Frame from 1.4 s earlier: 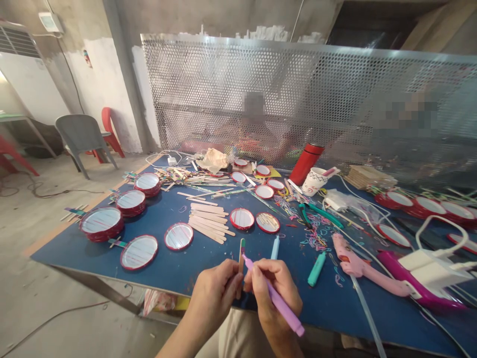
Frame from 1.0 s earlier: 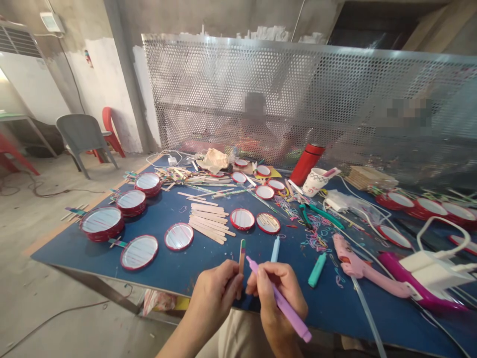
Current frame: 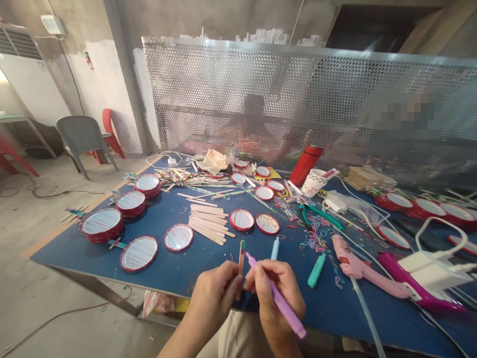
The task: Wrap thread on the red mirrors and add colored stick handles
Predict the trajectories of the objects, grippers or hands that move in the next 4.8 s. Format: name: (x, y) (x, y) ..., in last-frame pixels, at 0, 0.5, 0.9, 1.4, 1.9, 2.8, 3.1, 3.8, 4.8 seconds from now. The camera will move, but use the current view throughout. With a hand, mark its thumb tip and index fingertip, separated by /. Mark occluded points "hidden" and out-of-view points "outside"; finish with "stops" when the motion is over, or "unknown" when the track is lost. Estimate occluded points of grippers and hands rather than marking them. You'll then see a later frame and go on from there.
wooden craft stick with green tip: (241, 266) (240, 266) (240, 266) (241, 266) (240, 266) (240, 267) (240, 265) (233, 255) (238, 266)
purple marker: (275, 293) (275, 296) (274, 297) (274, 298) (277, 296) (274, 296) (276, 294) (272, 257) (272, 257)
light blue marker: (275, 251) (275, 251) (275, 251) (275, 251) (275, 251) (275, 251) (275, 251) (275, 251) (261, 254)
left hand: (237, 274)/(241, 287) (237, 274)/(240, 286) (238, 274)/(242, 286) (237, 274)/(241, 286) (237, 273)/(242, 287) (238, 274)/(242, 287) (238, 274)/(241, 287) (241, 261)/(237, 271) (238, 275)/(236, 287)
right hand: (256, 266)/(254, 268) (257, 267)/(256, 268) (256, 268)/(253, 271) (256, 268)/(253, 271) (260, 267)/(255, 272) (257, 266)/(255, 269) (263, 266)/(258, 273) (313, 259)/(294, 251) (272, 254)/(265, 240)

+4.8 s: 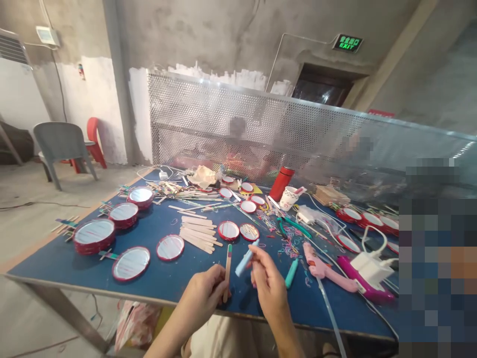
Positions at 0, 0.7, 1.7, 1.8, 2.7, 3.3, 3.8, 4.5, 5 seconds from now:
light blue marker: (247, 259) (255, 299) (256, 294) stops
right hand: (256, 259)/(250, 247) (244, 279)/(243, 281) (245, 274)/(243, 276) (243, 275)/(242, 277) (241, 275)/(240, 275) (242, 276)/(241, 274) (244, 273)/(242, 275) (243, 275)/(240, 277) (242, 275)/(239, 279)

